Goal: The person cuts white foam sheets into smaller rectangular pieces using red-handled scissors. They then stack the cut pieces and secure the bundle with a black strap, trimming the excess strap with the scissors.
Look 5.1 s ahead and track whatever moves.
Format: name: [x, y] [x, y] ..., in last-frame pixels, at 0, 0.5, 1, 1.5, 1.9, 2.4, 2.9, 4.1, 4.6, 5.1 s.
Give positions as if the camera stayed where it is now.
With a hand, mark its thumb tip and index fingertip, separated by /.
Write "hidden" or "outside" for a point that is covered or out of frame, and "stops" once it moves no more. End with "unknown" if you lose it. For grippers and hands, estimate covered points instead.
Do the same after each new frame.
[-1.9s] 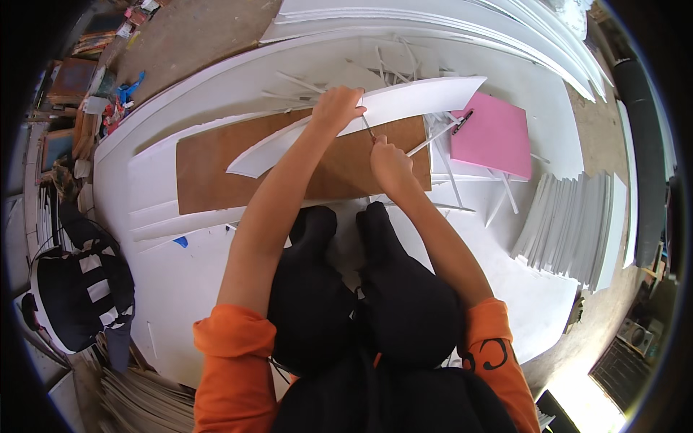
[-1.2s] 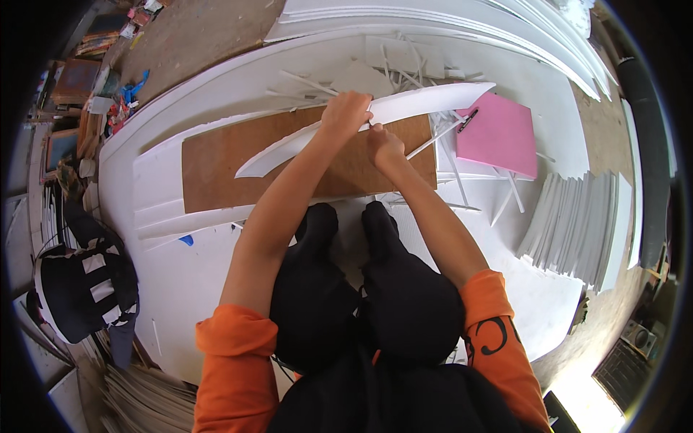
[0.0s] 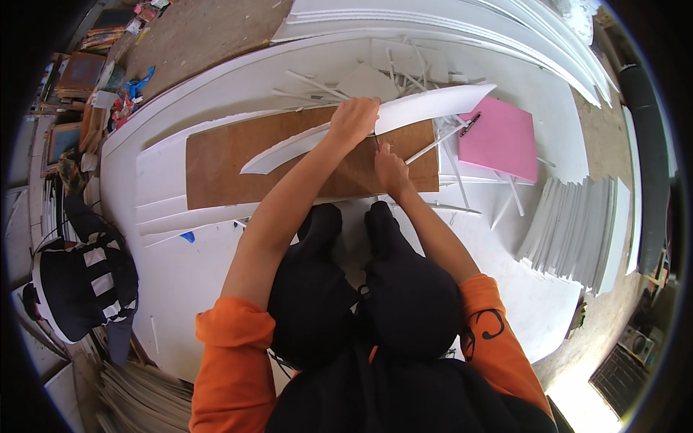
red-handled knife: [379, 146] [407, 170] [423, 111] [469, 81] [468, 89] [417, 108] [408, 137] [401, 130] stops
white textured foam piece: [435, 104] [343, 70] [369, 57] [394, 31] [391, 28] [325, 85] [346, 113] [624, 248] [621, 235] [621, 235]
white textured foam piece: [298, 144] [272, 143] [251, 137] [251, 137] [251, 137] [251, 137] [251, 137] [251, 137] [251, 137] [256, 141]
left hand: [379, 118]/[371, 109] [303, 101]/[295, 91] [345, 57]/[337, 45] [371, 103]/[351, 61] [341, 45]/[328, 19] [289, 97]/[284, 87] [323, 134]/[320, 120] [617, 248]/[619, 199] [552, 180]/[556, 134] [246, 148]/[221, 137]
right hand: [378, 151]/[384, 154] [407, 180]/[414, 180] [417, 104]/[415, 114] [442, 83]/[450, 79] [442, 100]/[448, 88] [417, 121]/[423, 105] [411, 136]/[417, 119] [605, 284]/[611, 285] [590, 242]/[590, 240] [369, 104]/[371, 108]

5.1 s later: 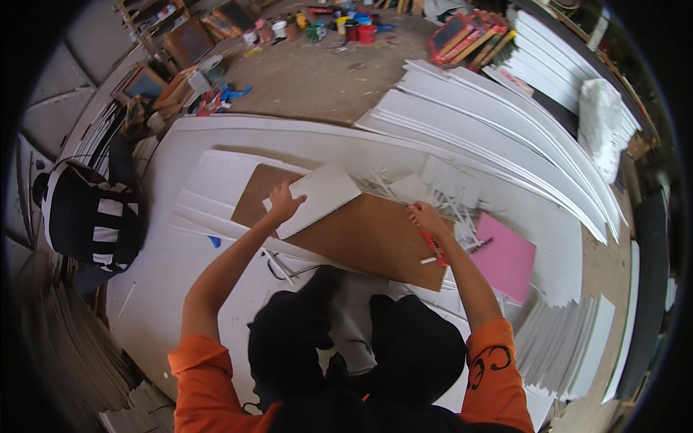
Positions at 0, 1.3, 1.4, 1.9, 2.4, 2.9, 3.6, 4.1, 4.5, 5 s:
red-handled knife: [427, 236] [427, 236] [427, 236] [424, 236] [438, 226] [416, 226] [416, 228] [413, 207] [414, 221] [412, 210]
white textured foam piece: [314, 198] [377, 116] [378, 134] [361, 198] [358, 201] [349, 206] stops
left hand: [305, 199]/[289, 179] [371, 127]/[352, 104] [371, 136]/[354, 107] [368, 198]/[374, 182] [398, 193]/[397, 183] [405, 192]/[399, 189] [405, 190]/[398, 189] [405, 194]/[401, 190] [406, 195]/[402, 191] [410, 198]/[405, 195]
right hand: [410, 206]/[410, 210] [426, 203]/[425, 196] [439, 215]/[437, 210] [424, 245]/[433, 236] [438, 228]/[440, 227] [416, 234]/[418, 240] [416, 236]/[419, 242] [414, 210]/[414, 222] [416, 225]/[416, 238] [414, 208]/[416, 224]

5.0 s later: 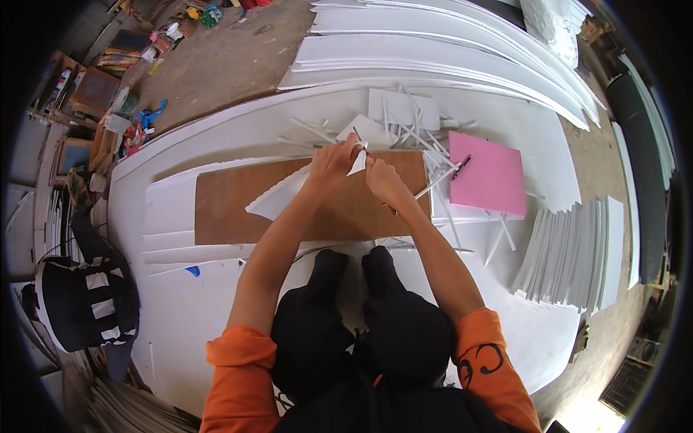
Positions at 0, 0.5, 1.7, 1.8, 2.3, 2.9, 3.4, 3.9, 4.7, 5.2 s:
red-handled knife: [368, 158] [371, 172] [373, 177] [369, 173] [368, 171] [367, 170] [370, 183] [373, 185] [374, 189] [367, 184]
right hand: [369, 156]/[378, 171] [373, 172]/[379, 185] [374, 181]/[381, 192] [370, 176]/[376, 188] [366, 171]/[371, 183] [367, 172]/[368, 182] [371, 185]/[377, 196] [373, 188]/[377, 195] [374, 197]/[376, 193] [366, 184]/[372, 192]

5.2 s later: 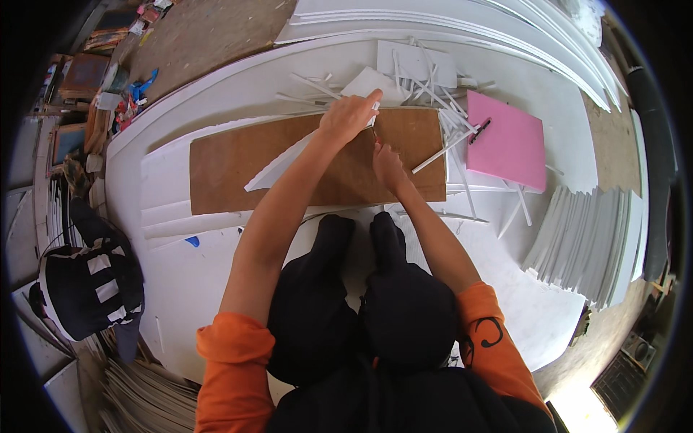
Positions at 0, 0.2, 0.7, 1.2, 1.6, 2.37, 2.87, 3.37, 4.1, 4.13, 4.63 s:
red-handled knife: [378, 143] [380, 150] [409, 164] outside [469, 34] [477, 50] [483, 63] [442, 38] [410, 90] [408, 90] [397, 109]
white textured foam piece: [300, 155] [303, 155] [324, 135] [335, 110] [333, 107] [319, 75] [322, 69] [343, 121] [318, 127] [321, 127] [323, 120]
left hand: [378, 113]/[373, 100] [376, 110]/[369, 97] [351, 82]/[339, 59] outside [306, 49]/[293, 39] [266, 79]/[218, 64] [258, 81]/[219, 73] [302, 107]/[267, 84] [334, 82]/[329, 58] [335, 84]/[330, 60] [336, 75]/[332, 55]
right hand: [376, 143]/[382, 152] [377, 154]/[385, 160] [404, 166]/[409, 176] outside [444, 14]/[440, 19] [432, 76]/[462, 75] [457, 75]/[469, 77] [387, 74]/[429, 71] [405, 81]/[411, 112] [403, 84]/[410, 115] [393, 99]/[402, 128]

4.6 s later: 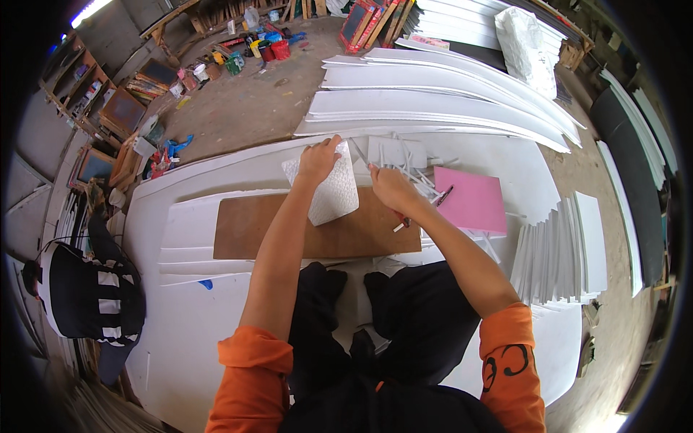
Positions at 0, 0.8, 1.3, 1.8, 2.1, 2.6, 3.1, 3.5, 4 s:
red-handled knife: [375, 173] [369, 170] [362, 165] [364, 174] [364, 172] [360, 167] [364, 174] [373, 181] [399, 142]
white textured foam piece: [329, 186] [329, 186] [332, 187] [332, 189] [332, 190] [332, 192] [331, 191] [330, 189] [336, 164]
left hand: [339, 155]/[337, 142] [341, 156]/[338, 143] [344, 158]/[342, 145] [344, 162]/[342, 147] [346, 161]/[345, 147] [348, 171]/[344, 154] [346, 169]/[343, 156] [345, 167]/[341, 152] [319, 131]/[309, 115]
right hand: [371, 166]/[379, 187] [366, 163]/[375, 187] [360, 160]/[364, 176] [362, 166]/[367, 185] [362, 166]/[367, 186] [360, 165]/[363, 180] [363, 168]/[367, 191] [372, 185]/[377, 198] [392, 142]/[399, 153]

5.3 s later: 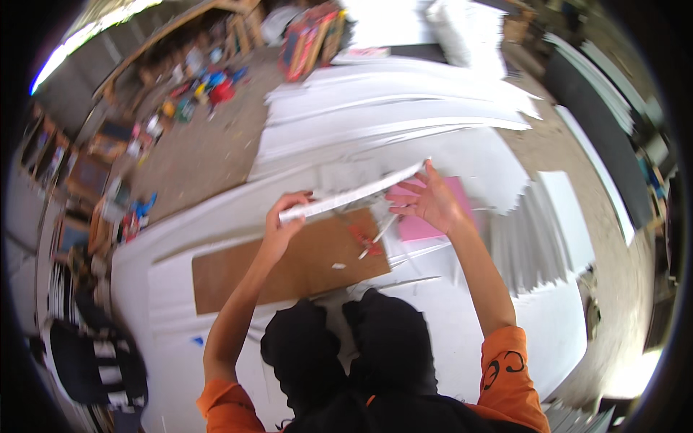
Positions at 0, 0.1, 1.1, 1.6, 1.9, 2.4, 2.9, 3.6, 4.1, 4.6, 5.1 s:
white textured foam piece: [355, 192] [412, 186] [574, 221] stops
left hand: [306, 220]/[307, 206] [351, 225]/[357, 217] [551, 241]/[556, 208] [460, 209]/[469, 185] [335, 251]/[338, 241] [300, 295]/[300, 288] outside/[265, 430] outside outside outside outside
right hand: [431, 164]/[409, 175] [487, 166]/[460, 168] [566, 252]/[587, 255] [574, 229]/[573, 222] [407, 270]/[403, 270] [405, 274]/[405, 277] [483, 254]/[483, 259] [110, 386]/[117, 384] outside unknown

